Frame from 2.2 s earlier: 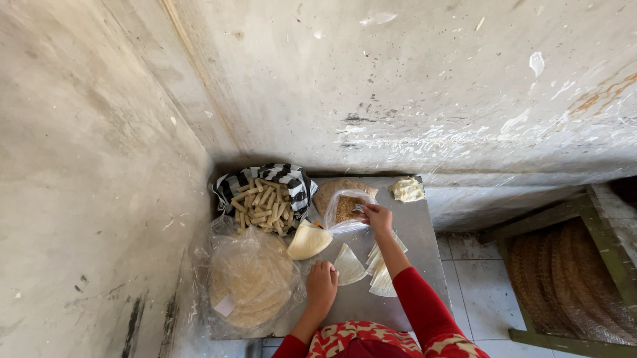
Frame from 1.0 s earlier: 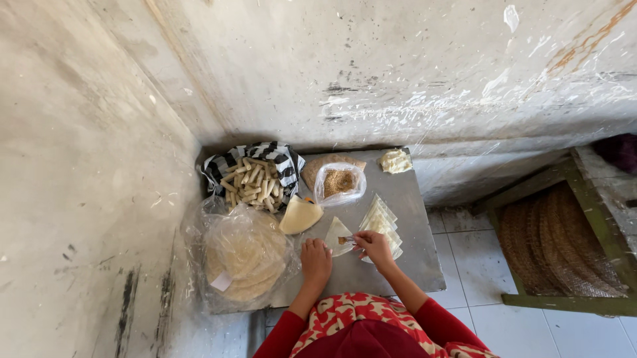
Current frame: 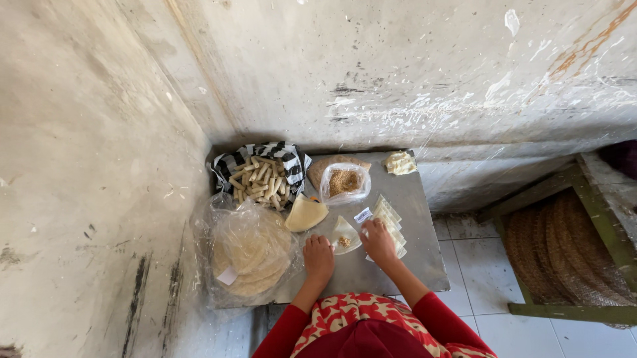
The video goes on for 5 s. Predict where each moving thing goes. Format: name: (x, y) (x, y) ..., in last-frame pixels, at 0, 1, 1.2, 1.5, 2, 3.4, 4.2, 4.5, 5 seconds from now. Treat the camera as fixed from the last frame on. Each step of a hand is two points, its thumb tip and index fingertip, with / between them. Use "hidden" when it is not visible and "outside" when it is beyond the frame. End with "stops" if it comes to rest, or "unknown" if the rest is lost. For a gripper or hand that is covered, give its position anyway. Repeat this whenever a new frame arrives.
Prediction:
triangular spring roll wrapper: (344, 237) (345, 231) (348, 232) (347, 231) (347, 227) (347, 224) (346, 245) (343, 240) (341, 237)
left hand: (333, 246)/(326, 242) (342, 249)/(335, 237) (344, 249)/(339, 236) (345, 250)/(341, 236) (343, 238)/(342, 235) (344, 229)/(341, 227) (340, 246)/(333, 237) (336, 242)/(331, 231) (344, 238)/(339, 227)
right hand: (361, 234)/(364, 227) (355, 236)/(355, 229) (360, 235)/(362, 224) (354, 235)/(357, 225) (351, 244)/(351, 236) (350, 231)/(351, 226) (358, 257)/(349, 245) (357, 242)/(347, 223) (348, 239)/(353, 233)

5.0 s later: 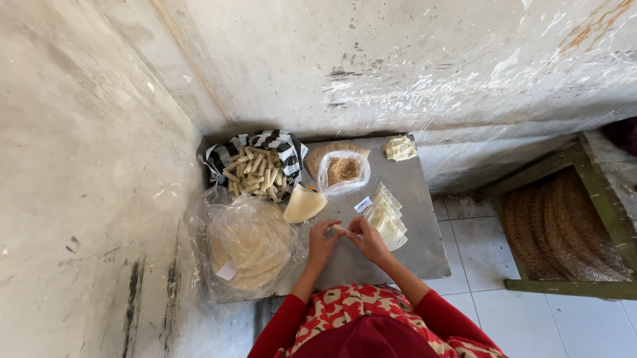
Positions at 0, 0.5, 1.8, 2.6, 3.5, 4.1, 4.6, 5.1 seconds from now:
small white card scoop with printed label: (363, 205) (363, 205) (363, 205) (363, 205) (363, 205) (355, 171) (351, 168) (358, 166)
triangular spring roll wrapper: hidden hidden (418, 208) (348, 224) stops
left hand: (343, 232)/(338, 221) (341, 224)/(339, 214) (362, 237)/(366, 227) (334, 230)/(331, 218) stops
right hand: (347, 234)/(352, 227) (357, 227)/(348, 229) (435, 204)/(430, 202) (365, 203)/(362, 195) (361, 195)/(353, 195) (359, 172)/(359, 170) (354, 170)/(355, 166) (359, 169)/(360, 166)

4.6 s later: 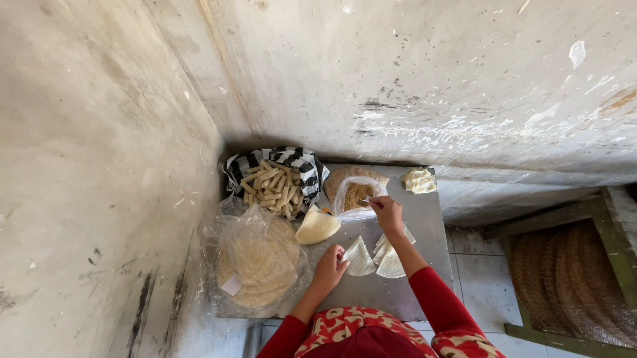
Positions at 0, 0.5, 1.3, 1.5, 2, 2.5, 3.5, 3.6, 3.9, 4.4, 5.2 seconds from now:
small white card scoop with printed label: (367, 199) (375, 198) (355, 267) (356, 267) (373, 245) (377, 240) stops
left hand: (348, 262)/(342, 251) (348, 262)/(343, 251) (344, 267)/(342, 256) (343, 268)/(341, 256) (339, 271)/(337, 259) (345, 284)/(342, 268) (344, 263)/(343, 260) (345, 264)/(343, 261) (347, 270)/(346, 264) (346, 259)/(342, 256) (345, 268)/(340, 264)
right hand: (371, 202)/(372, 198) (376, 203)/(378, 199) (372, 272)/(364, 265) (370, 275)/(362, 270) (381, 249)/(379, 237) (363, 275)/(369, 270) (353, 266)/(357, 258) (353, 265)/(357, 258) (360, 273)/(356, 266) (357, 262)/(358, 257) (358, 266)/(359, 263)

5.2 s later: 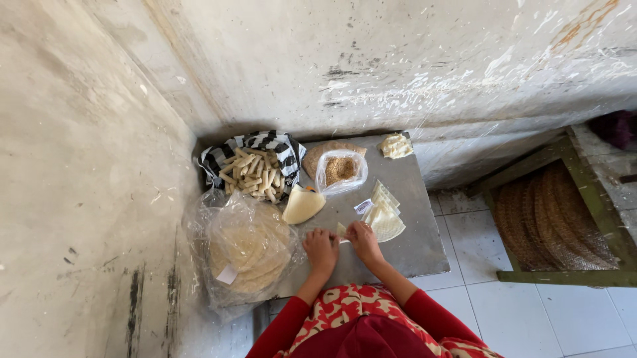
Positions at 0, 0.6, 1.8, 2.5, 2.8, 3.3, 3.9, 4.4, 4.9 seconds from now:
small white card scoop with printed label: (363, 207) (363, 207) (363, 207) (363, 207) (363, 207) (363, 207) (354, 172) (345, 168) (347, 168)
triangular spring roll wrapper: (342, 235) (333, 223) (244, 167) hidden hidden hidden hidden hidden hidden
triangular spring roll wrapper: hidden hidden hidden (413, 203) (348, 224) stops
left hand: (337, 240)/(331, 236) (324, 240)/(320, 229) (256, 166)/(252, 164) (359, 229)/(358, 221) (331, 218)/(332, 218) (341, 235)/(331, 222) (335, 229)/(332, 220) stops
right hand: (349, 236)/(349, 232) (345, 224)/(336, 204) (378, 241)/(375, 235) (423, 199)/(420, 198) (345, 238)/(344, 226) (367, 201)/(363, 195) (361, 174)/(360, 168) (348, 167)/(347, 162) (350, 167)/(349, 164)

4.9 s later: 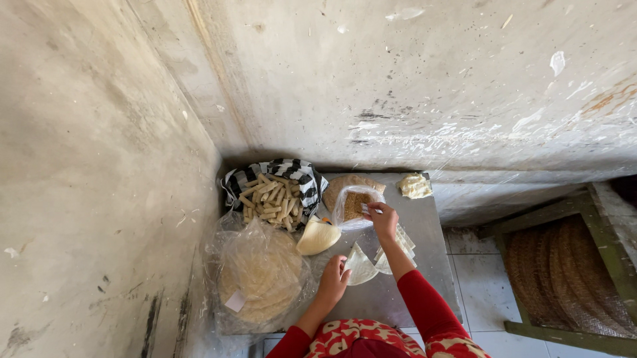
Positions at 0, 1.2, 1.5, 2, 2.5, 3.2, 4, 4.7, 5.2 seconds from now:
small white card scoop with printed label: (366, 208) (363, 274) (360, 277) (374, 255) stops
triangular spring roll wrapper: (359, 266) (358, 270) (358, 271) (359, 277) (356, 272) (357, 268) (357, 264) (348, 263) (354, 253)
left hand: (350, 270)/(345, 259) (347, 278)/(342, 262) (346, 282)/(343, 265) (350, 290)/(343, 271) (352, 296)/(351, 285) (352, 281)/(352, 277) (355, 271)/(350, 269) (340, 266)/(333, 256) (353, 257)/(352, 246)
right hand: (370, 207)/(368, 204) (372, 276)/(368, 269) (374, 285)/(364, 276) (369, 268)/(377, 265) (360, 280)/(364, 273) (362, 282)/(361, 276) (365, 274)/(361, 270) (360, 266)/(353, 246) (385, 270)/(384, 266)

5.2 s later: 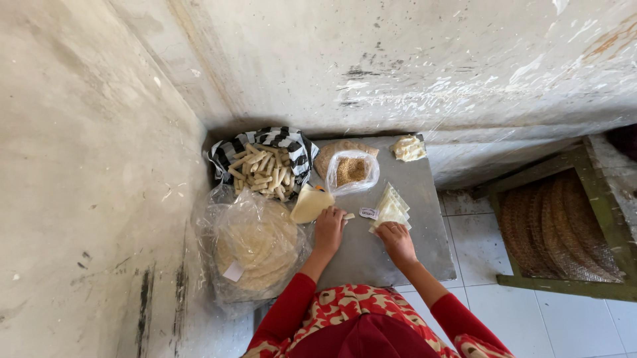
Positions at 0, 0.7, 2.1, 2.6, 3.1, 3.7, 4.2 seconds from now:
small white card scoop with printed label: (369, 213) (369, 213) (361, 165) (362, 193) (349, 231) (370, 204) (370, 204)
triangular spring roll wrapper: (347, 217) (254, 157) hidden hidden hidden hidden hidden
left hand: (347, 221)/(345, 211) (257, 158)/(251, 151) (340, 232)/(331, 222) (338, 234)/(330, 229) (339, 240)/(334, 233) (344, 248)/(340, 234) (342, 236)/(342, 233)
right hand: (379, 233)/(378, 228) (344, 236)/(342, 228) (363, 164)/(363, 164) (368, 195)/(366, 193) (357, 236)/(354, 230) (362, 233)/(368, 226) (346, 239)/(350, 228)

